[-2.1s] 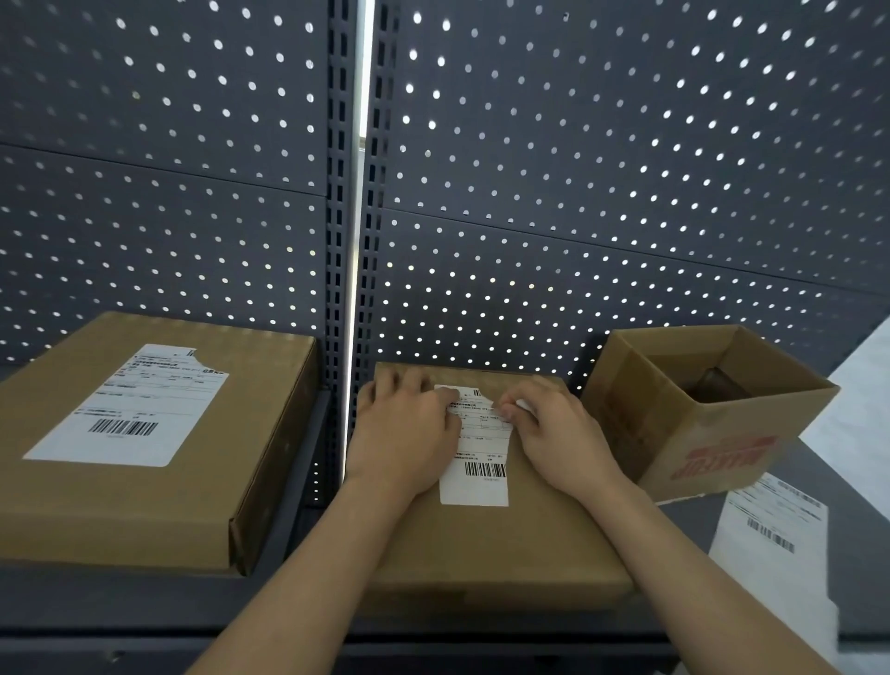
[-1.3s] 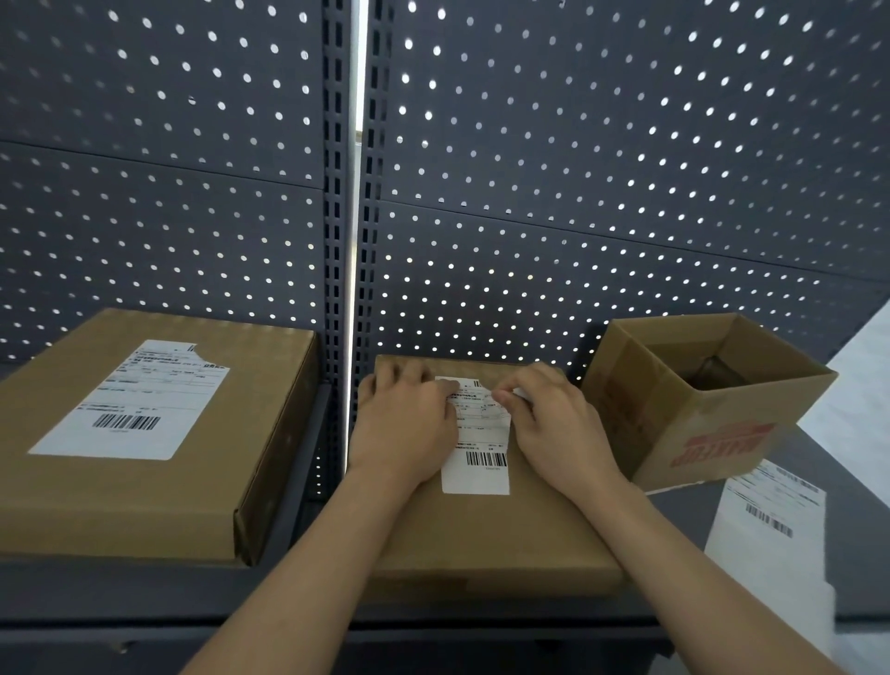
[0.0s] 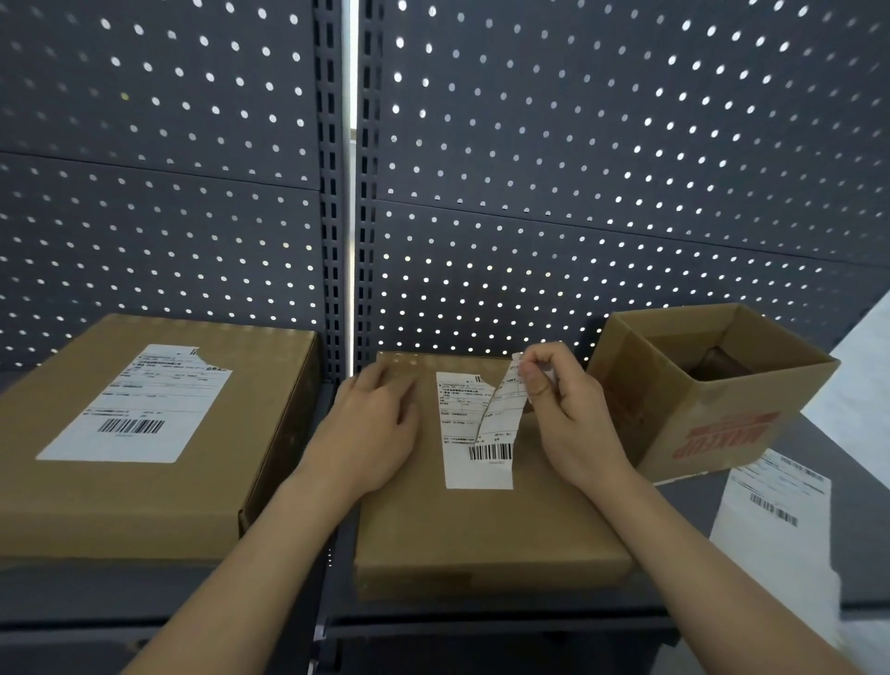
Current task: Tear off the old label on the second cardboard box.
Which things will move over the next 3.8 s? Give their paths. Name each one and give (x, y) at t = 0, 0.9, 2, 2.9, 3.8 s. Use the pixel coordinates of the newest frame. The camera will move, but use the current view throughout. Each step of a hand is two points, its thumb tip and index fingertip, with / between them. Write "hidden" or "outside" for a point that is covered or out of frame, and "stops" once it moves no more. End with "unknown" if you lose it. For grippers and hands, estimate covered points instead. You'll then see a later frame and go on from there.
old white shipping label: (481, 429) (523, 388) (527, 368) (461, 423) (459, 425)
right hand: (522, 362)/(516, 376) (525, 341)/(520, 337) (520, 372)/(504, 346) (482, 364)/(476, 368) (471, 366)/(484, 373)

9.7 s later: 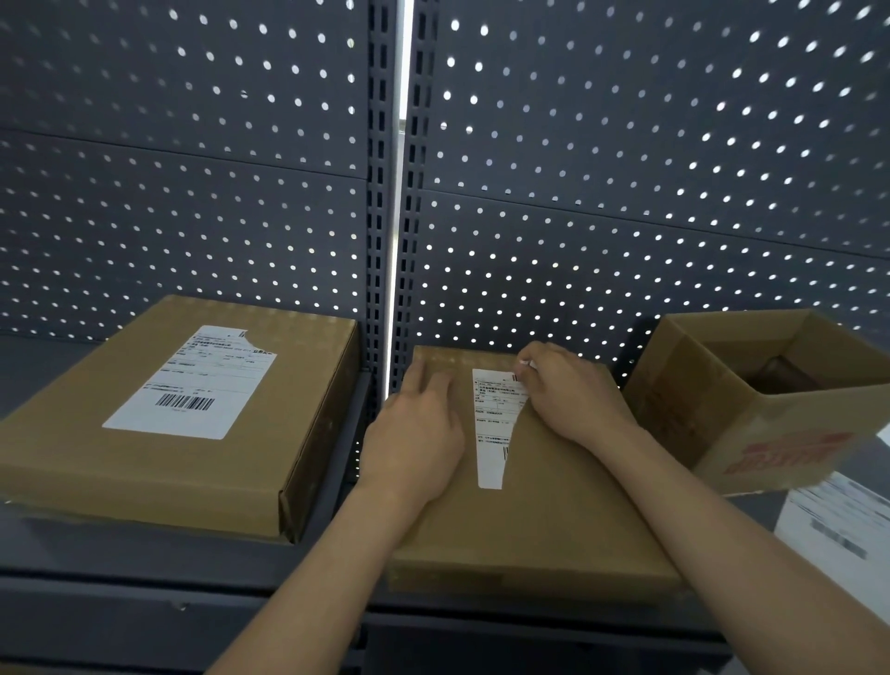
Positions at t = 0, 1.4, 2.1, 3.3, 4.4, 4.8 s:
old white shipping label: (495, 420) (495, 420) (500, 412) (559, 392) (598, 386) (590, 403)
right hand: (524, 357)/(521, 366) (509, 368)/(509, 377) (509, 359)/(509, 374) (570, 306)/(557, 335) (587, 364)/(618, 325) (574, 371)/(571, 368)

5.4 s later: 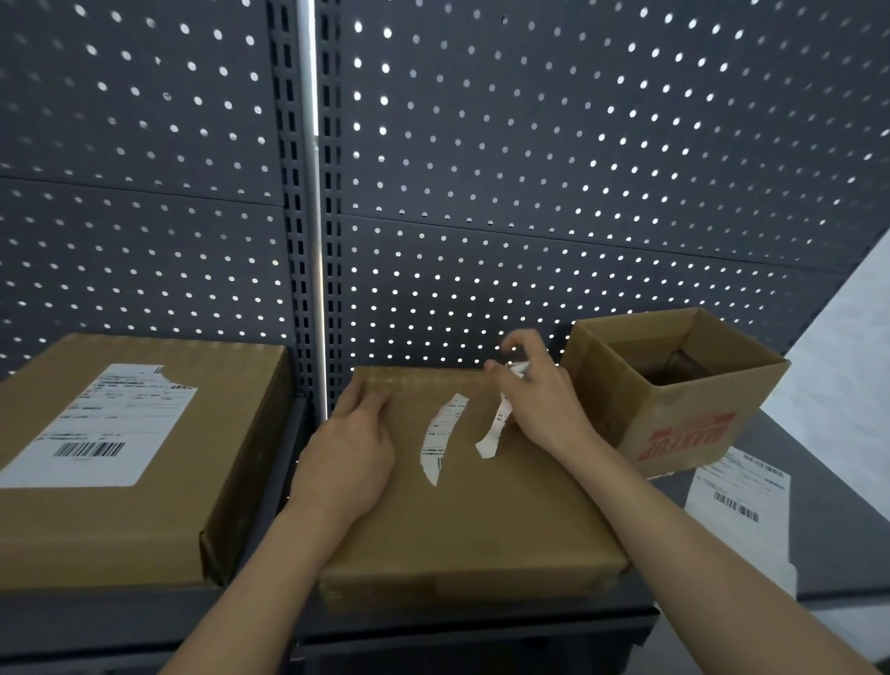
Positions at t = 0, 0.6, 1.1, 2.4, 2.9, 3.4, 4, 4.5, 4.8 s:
old white shipping label: (502, 411) (444, 434) stops
right hand: (493, 362)/(496, 356) (460, 386)/(461, 392) (468, 385)/(466, 393) (472, 390)/(466, 398) (472, 386)/(467, 394) (477, 386)/(467, 396) (477, 381)/(465, 390) (458, 388)/(465, 394) (458, 382)/(464, 390)

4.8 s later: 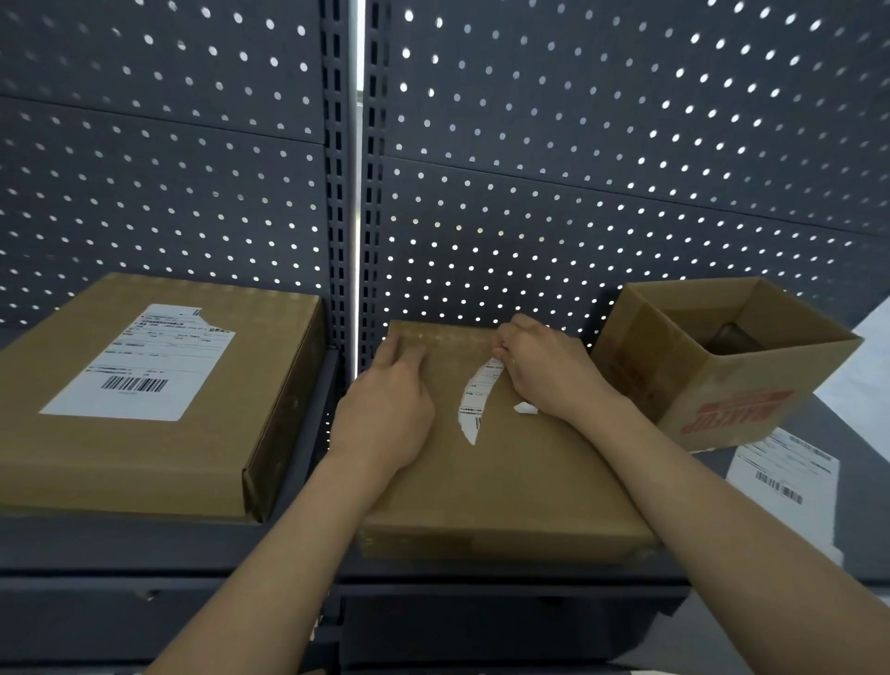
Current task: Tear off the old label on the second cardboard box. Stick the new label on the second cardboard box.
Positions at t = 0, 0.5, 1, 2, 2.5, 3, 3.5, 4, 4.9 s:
old white shipping label: (477, 398) (477, 396) (479, 395) (486, 388) (497, 372) (528, 355) (601, 346) (756, 272) (763, 328)
left hand: (413, 367)/(424, 337) (410, 368)/(424, 338) (413, 367)/(426, 335) (416, 366)/(430, 336) (415, 365)/(430, 335) (414, 368)/(430, 336) (433, 360)/(443, 340) (690, 427)/(675, 431) (813, 557)/(775, 541)
right hand: (496, 341)/(501, 350) (501, 350)/(491, 354) (505, 344)/(498, 351) (512, 337)/(513, 355) (514, 316)/(515, 345) (520, 310)/(501, 334) (603, 330)/(634, 330) (819, 243)/(773, 278) (777, 301)/(769, 335)

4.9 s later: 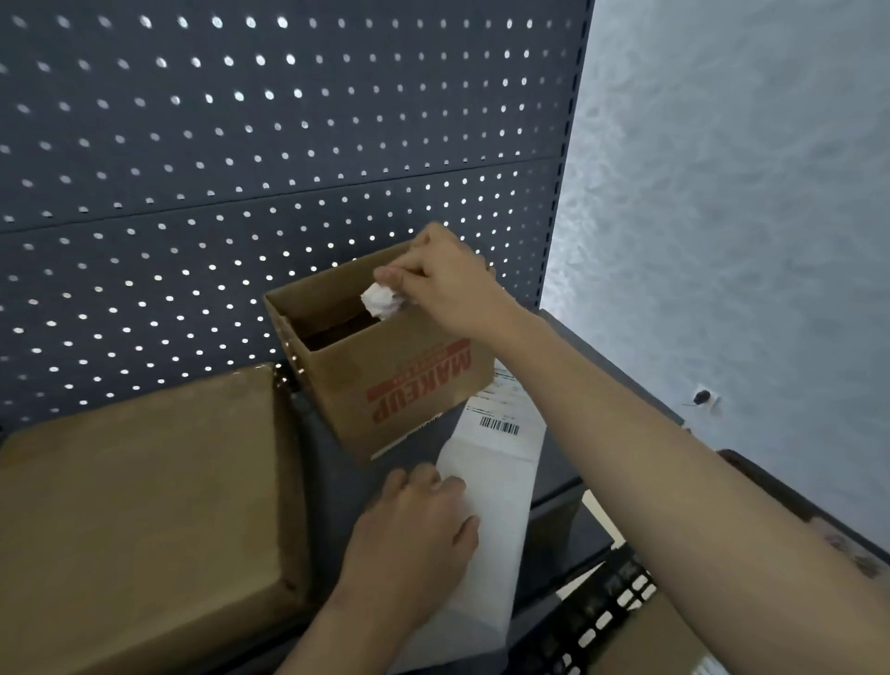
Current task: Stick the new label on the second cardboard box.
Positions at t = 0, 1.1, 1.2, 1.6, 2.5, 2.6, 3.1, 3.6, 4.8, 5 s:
old white shipping label: (381, 299) (400, 283) (391, 297) hidden hidden hidden hidden hidden hidden hidden
new white shipping label: hidden hidden hidden hidden outside outside outside outside (562, 521) (566, 492)
long strip of label backing paper: (487, 501) (477, 494) (476, 503) (447, 530) (470, 588) (475, 602) (467, 648) (460, 650) outside (435, 654)
left hand: (480, 504)/(459, 499) (470, 533)/(454, 439) (470, 551)/(449, 450) (433, 601)/(421, 509) outside outside outside outside outside/(419, 611) (360, 672)/(401, 602)
right hand: (376, 270)/(393, 303) (408, 278)/(414, 268) (415, 261)/(412, 260) (499, 345)/(490, 364) (545, 666)/(545, 639) outside/(551, 663) outside outside (606, 448)/(588, 467) (632, 423)/(612, 436)

